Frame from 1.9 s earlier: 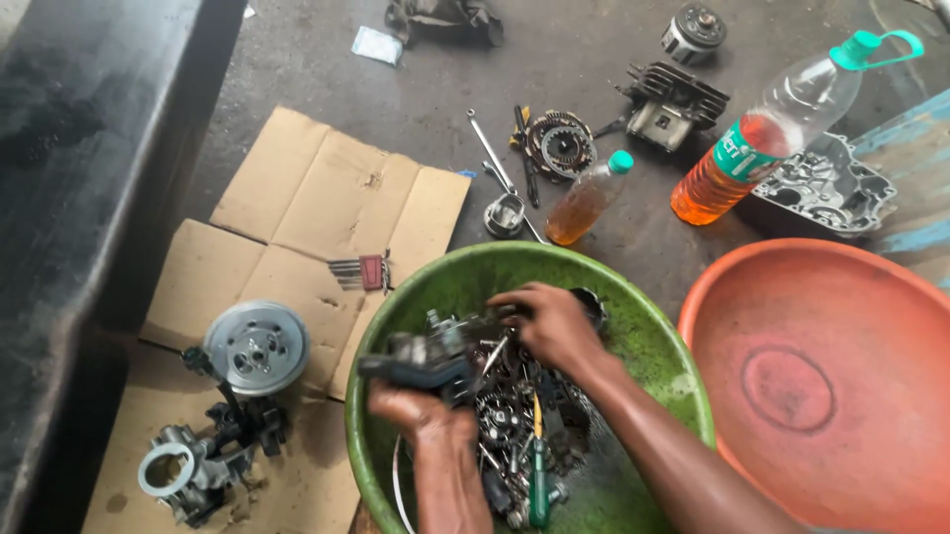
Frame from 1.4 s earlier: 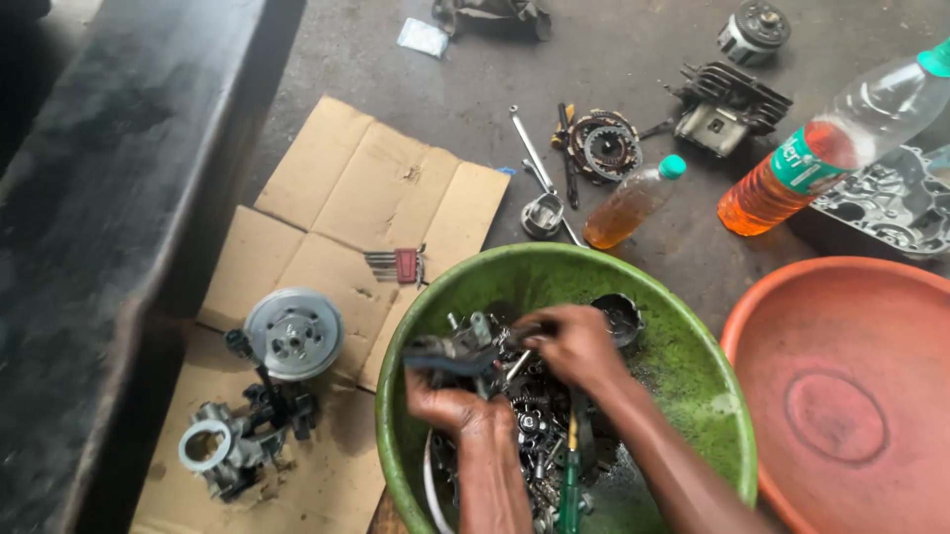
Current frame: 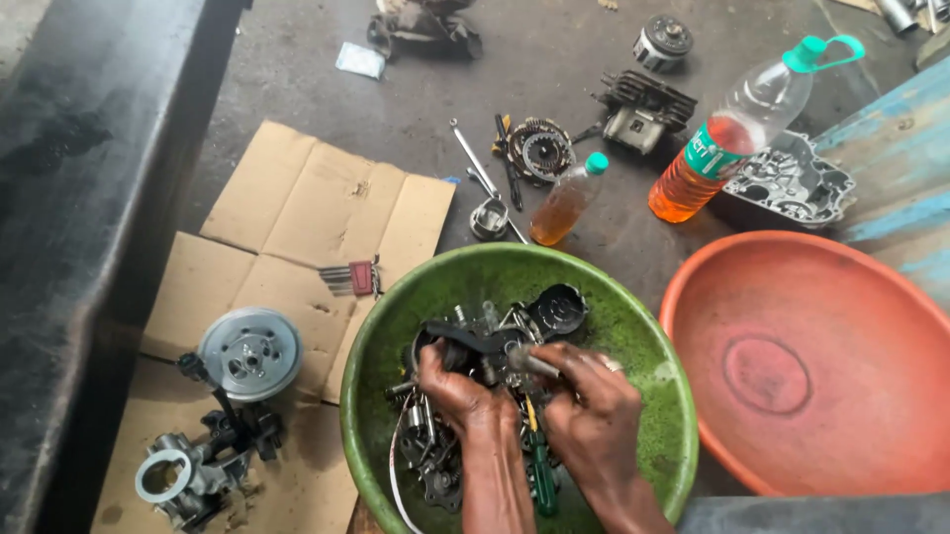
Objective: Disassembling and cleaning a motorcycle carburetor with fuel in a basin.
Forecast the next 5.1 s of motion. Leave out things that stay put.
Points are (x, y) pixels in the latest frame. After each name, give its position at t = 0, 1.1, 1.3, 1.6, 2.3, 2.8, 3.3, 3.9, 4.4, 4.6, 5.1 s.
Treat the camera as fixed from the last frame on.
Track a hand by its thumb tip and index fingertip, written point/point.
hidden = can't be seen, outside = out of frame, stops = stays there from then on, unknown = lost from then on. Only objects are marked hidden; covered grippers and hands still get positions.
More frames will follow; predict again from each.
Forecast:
metal carburetor part with black bracket: (469, 346) (462, 352) (480, 343) (489, 357) (483, 351) (476, 350) (470, 356) (464, 357) (472, 352) (460, 333) (446, 322)
small grey scouring piece: (533, 362) (563, 364) (555, 363) (561, 364) (546, 371) (540, 363) (536, 352) (535, 369) (543, 364) (558, 299) (483, 291)
left hand: (431, 344)/(449, 326) (422, 339)/(442, 330) (450, 344)/(469, 332) (475, 351)/(499, 350) (462, 359)/(484, 356) (451, 362)/(474, 357) (447, 353)/(476, 341) (454, 352)/(474, 337) (449, 343)/(472, 326) (428, 331)/(449, 308) (400, 314)/(431, 307)
right hand: (564, 394)/(530, 356) (584, 388)/(564, 359) (539, 350)/(545, 352) (546, 358)/(544, 376) (547, 354)/(542, 358) (545, 352)/(534, 352) (542, 344)/(532, 345) (530, 343)/(534, 372) (533, 341)/(537, 351) (552, 291)/(560, 294) (482, 318)/(481, 302)

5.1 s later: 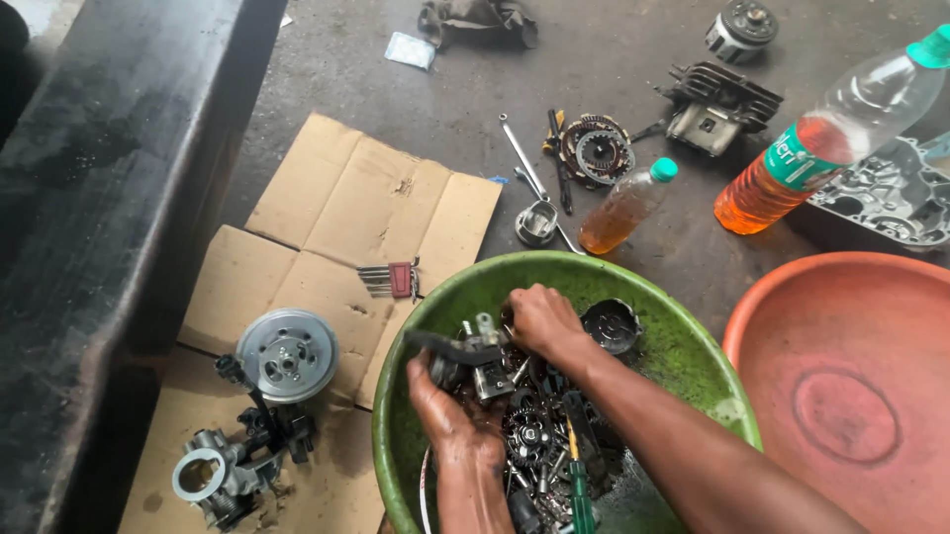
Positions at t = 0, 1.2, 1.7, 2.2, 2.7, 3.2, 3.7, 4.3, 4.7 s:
metal carburetor part with black bracket: (465, 360) (493, 385) (496, 381) (500, 380) (497, 384) (510, 398) (507, 395) (506, 398) (515, 398)
small grey scouring piece: (509, 314) (574, 444) (561, 438) (528, 452) (520, 468) (559, 457) (558, 444) (559, 457) (572, 457)
left hand: (414, 351)/(449, 341) (451, 366)/(481, 358) (454, 370)/(485, 360) (456, 364)/(492, 361) (461, 369)/(496, 363) (465, 376)/(499, 368) (458, 384)/(493, 366) (460, 379)/(494, 361) (466, 383)/(500, 366)
right hand: (507, 345)/(507, 326) (585, 448)/(565, 419) (596, 441)/(574, 406) (583, 470)/(543, 424) (553, 469)/(534, 441) (587, 459)/(561, 422) (590, 446)/(566, 419) (584, 456)/(565, 430) (597, 463)/(575, 428)

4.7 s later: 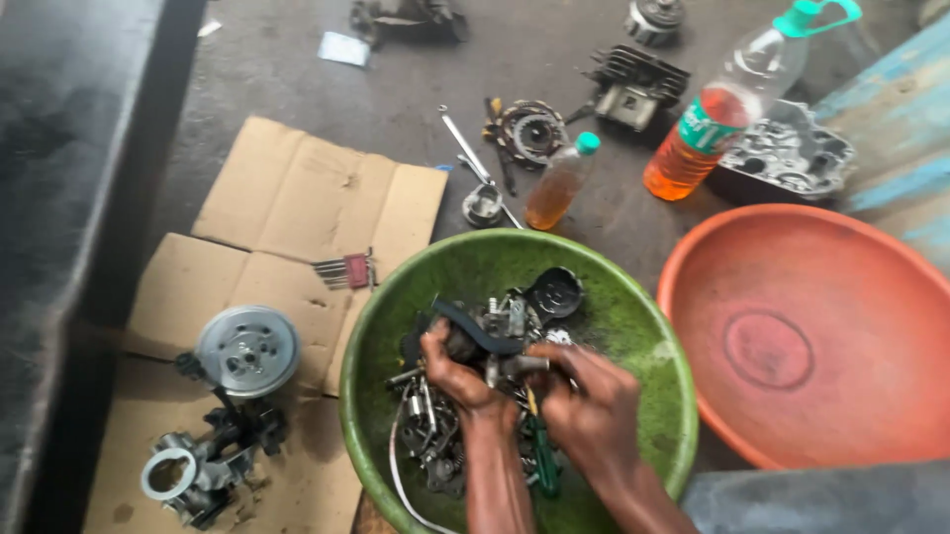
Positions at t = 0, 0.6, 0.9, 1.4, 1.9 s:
metal carburetor part with black bracket: (478, 338) (471, 340) (456, 336) (428, 326) (423, 329)
small grey scouring piece: (524, 365) (515, 367) (574, 346) (562, 370) (550, 393)
green-handled screwdriver: (540, 445) (540, 445) (540, 445) (540, 445) (596, 303)
left hand: (433, 330)/(463, 313) (432, 328)/(460, 319) (408, 315)/(444, 306) (379, 295)/(414, 296) (374, 309)/(410, 309)
right hand: (550, 378)/(529, 350) (550, 383)/(524, 353) (582, 353)/(566, 334) (555, 430)/(521, 405) (628, 302)/(614, 293)

